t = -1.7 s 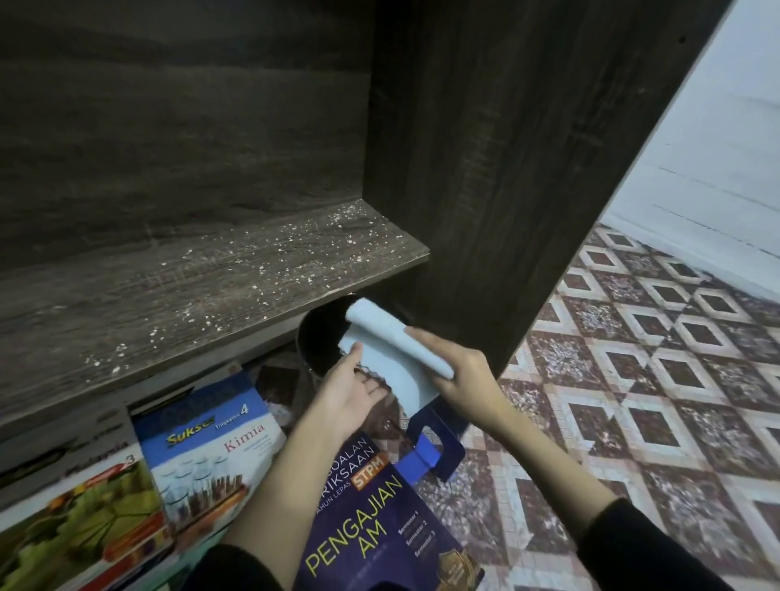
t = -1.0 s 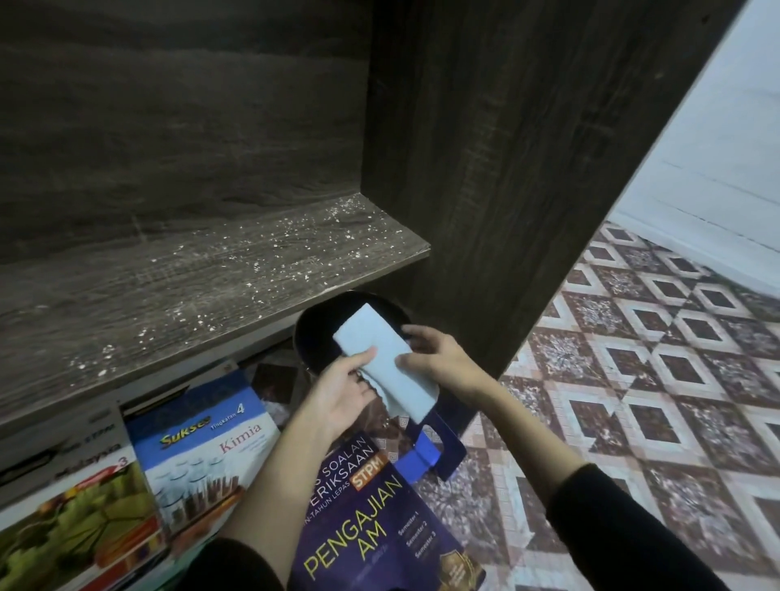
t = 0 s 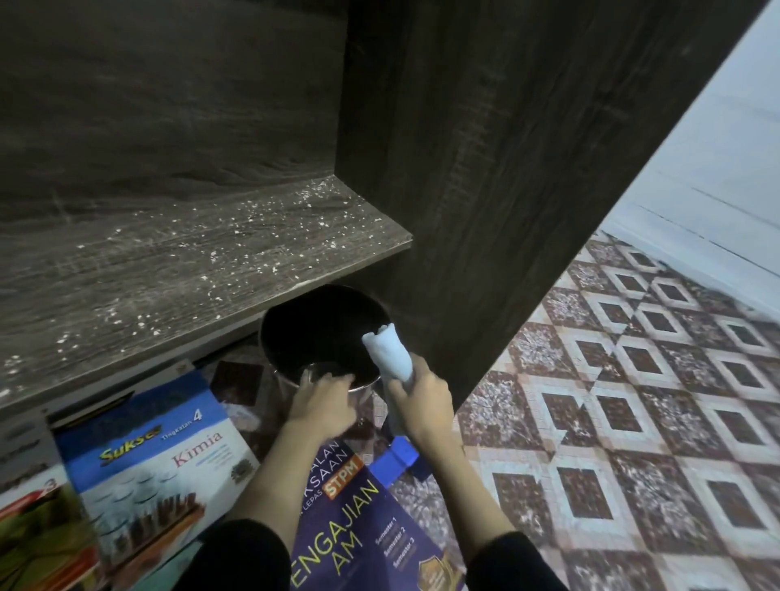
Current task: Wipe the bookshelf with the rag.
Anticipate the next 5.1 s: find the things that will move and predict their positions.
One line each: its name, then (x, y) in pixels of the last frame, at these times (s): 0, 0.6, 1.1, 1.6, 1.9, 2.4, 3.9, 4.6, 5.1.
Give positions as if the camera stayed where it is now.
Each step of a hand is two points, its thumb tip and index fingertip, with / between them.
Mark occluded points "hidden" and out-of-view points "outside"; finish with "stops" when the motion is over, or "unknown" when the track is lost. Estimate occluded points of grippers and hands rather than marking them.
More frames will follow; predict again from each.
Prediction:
light blue rag: (391, 363) (387, 378) (418, 270) (383, 210) (370, 214) (339, 244) (299, 236) (320, 267) (376, 209)
pink waste bin with silver rim: (327, 356) (326, 353) (318, 342) (323, 354) (327, 342) (313, 344) (287, 357) (294, 362) (290, 351)
left hand: (352, 398)/(353, 368) (341, 394)/(350, 374) (338, 371)/(345, 350) (337, 391)/(346, 369) (331, 382)/(346, 363) (323, 374)/(335, 360) (290, 385)/(307, 365) (302, 389)/(315, 372) (297, 417)/(308, 394)
right hand: (392, 377)/(402, 353) (384, 378)/(403, 351) (417, 295)/(430, 252) (395, 220)/(392, 208) (358, 226)/(363, 218) (342, 251)/(326, 224) (294, 247)/(288, 226) (330, 267)/(297, 244) (368, 219)/(372, 199)

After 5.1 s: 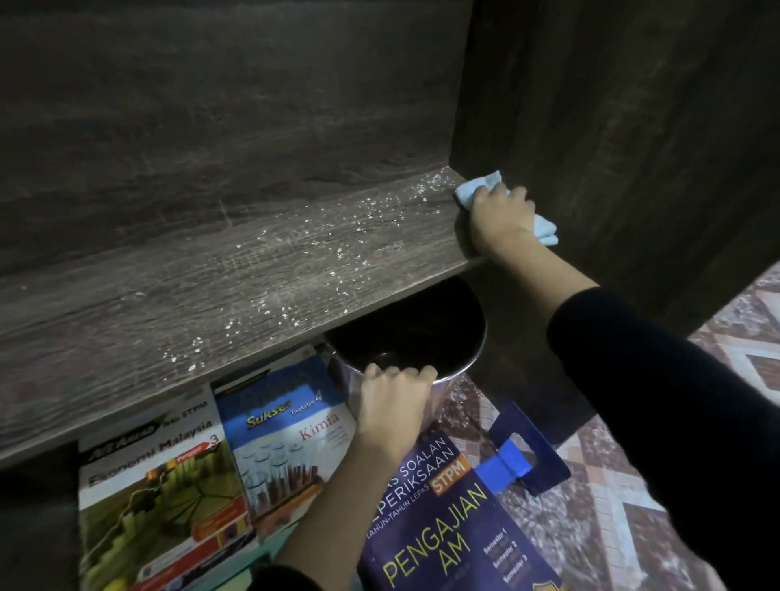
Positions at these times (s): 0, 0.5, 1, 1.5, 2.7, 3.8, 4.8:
light blue rag: (495, 201) (449, 198) (472, 180) (446, 181) (419, 189) (430, 201) (434, 245)
pink waste bin with silver rim: (407, 349) (406, 348) (406, 342) (405, 343) (408, 339) (398, 340) (390, 348)
left hand: (411, 413)/(422, 391) (403, 380)/(421, 363) (407, 379)/(425, 358) (406, 377)/(425, 351) (402, 423)/(416, 396) (393, 384)/(410, 371) (389, 375)/(404, 360)
right hand: (486, 212)/(490, 190) (445, 203)/(441, 183) (464, 183)/(462, 172) (437, 172)/(450, 159) (409, 176)/(417, 165) (421, 206)/(411, 183) (427, 232)/(416, 210)

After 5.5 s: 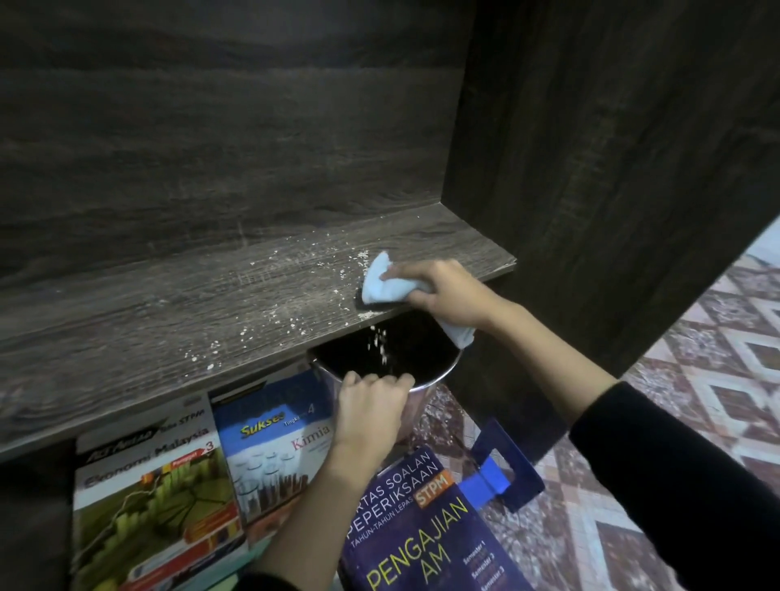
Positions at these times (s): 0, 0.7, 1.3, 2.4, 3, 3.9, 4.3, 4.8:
light blue rag: (406, 290) (409, 277) (406, 296) (428, 266) (434, 240) (366, 297) (385, 273) (350, 282)
pink waste bin with silver rim: (385, 367) (384, 370) (367, 380) (360, 376) (356, 373) (349, 378) (338, 382) (324, 389)
left hand: (390, 388)/(403, 374) (389, 393)/(397, 382) (372, 400)/(382, 388) (367, 398)/(376, 386) (353, 465)/(368, 428) (356, 436)/(362, 411) (335, 407)/(349, 394) (327, 411)/(341, 392)
right hand: (410, 294)/(382, 272) (391, 280)/(381, 267) (398, 299)/(378, 281) (427, 271)/(412, 239) (413, 241)/(422, 224) (372, 299)/(338, 302) (390, 268)/(363, 252) (340, 290)/(323, 263)

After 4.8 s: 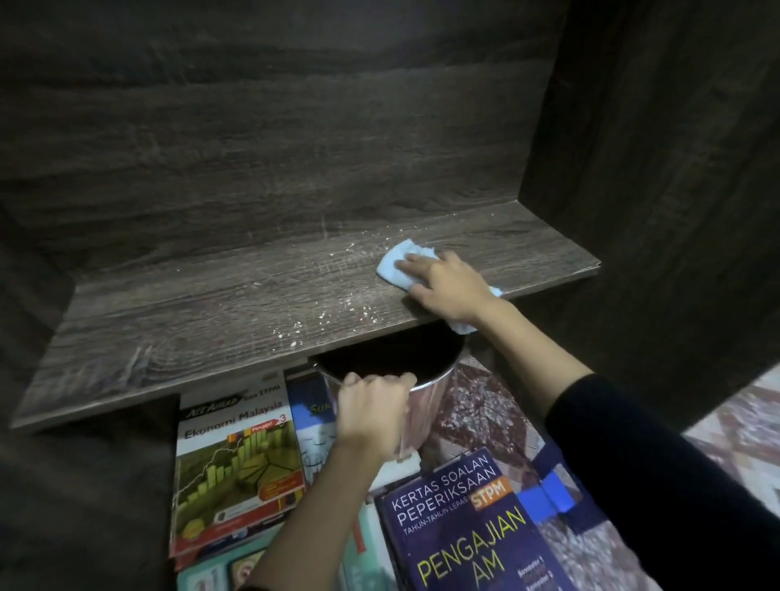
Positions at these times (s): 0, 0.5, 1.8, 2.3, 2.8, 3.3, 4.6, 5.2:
light blue rag: (420, 277) (392, 321) (316, 305) (310, 331) (340, 369) (465, 270) (398, 245) (380, 241)
pink waste bin with silver rim: (390, 377) (374, 392) (319, 405) (323, 410) (317, 435) (335, 421) (337, 401) (333, 397)
left hand: (391, 398)/(406, 381) (381, 408)/(391, 395) (328, 419)/(334, 402) (329, 454)/(329, 444) (327, 449)/(335, 438) (360, 457)/(358, 443) (359, 477)/(352, 443) (363, 399)/(358, 383)
right hand: (410, 283)/(396, 257) (393, 331)/(360, 316) (310, 315)/(286, 291) (318, 337)/(276, 334) (348, 372)/(306, 371) (446, 260)/(460, 254) (382, 232)/(386, 227) (376, 234)/(357, 218)

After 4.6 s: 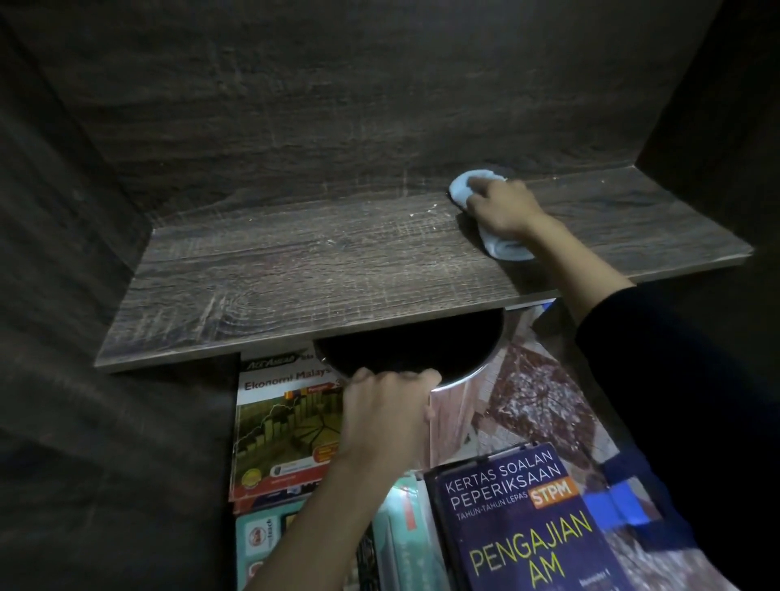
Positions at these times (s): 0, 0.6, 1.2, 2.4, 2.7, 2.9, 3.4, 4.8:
light blue rag: (487, 210) (471, 203) (434, 219) (472, 261) (423, 282) (386, 308) (480, 256) (466, 239)
pink waste bin with silver rim: (412, 378) (409, 374) (400, 374) (391, 404) (382, 411) (379, 416) (366, 407) (318, 417)
left hand: (430, 463)/(429, 427) (444, 381)/(438, 362) (432, 417)/(424, 390) (388, 492)/(396, 473) (372, 496)/(383, 479) (387, 468)/(392, 456) (374, 452)/(375, 445) (330, 462)/(325, 448)
right hand: (472, 193)/(474, 188) (469, 193)/(446, 173) (426, 212)/(402, 196) (463, 258)/(459, 228) (409, 289)/(403, 249) (387, 319)/(364, 277) (457, 244)/(471, 217) (448, 218)/(464, 212)

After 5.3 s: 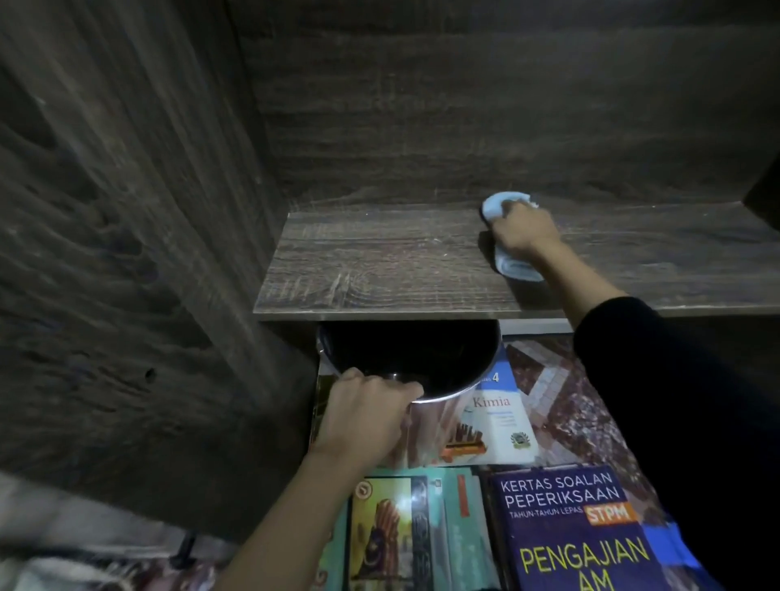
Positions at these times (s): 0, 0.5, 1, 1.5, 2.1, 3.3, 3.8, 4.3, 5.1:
light blue rag: (513, 233) (416, 280) (445, 245) (412, 235) (343, 237) (319, 276) (376, 321) (507, 260) (416, 316)
pink waste bin with silver rim: (407, 384) (382, 385) (380, 385) (372, 383) (357, 382) (360, 385) (373, 396) (388, 394) (413, 396)
left hand: (413, 416)/(417, 399) (377, 456)/(382, 424) (368, 466)/(378, 434) (362, 448)/(366, 419) (362, 458)/(361, 421) (373, 391)/(371, 376) (377, 407)/(380, 396) (392, 441)/(388, 424) (420, 407)/(416, 390)
right hand: (498, 218)/(506, 217) (405, 284)/(384, 259) (436, 231)/(434, 221) (394, 223)/(415, 204) (325, 223)/(331, 214) (307, 273)/(276, 268) (379, 318)/(334, 320) (490, 251)/(492, 230) (419, 325)/(384, 289)

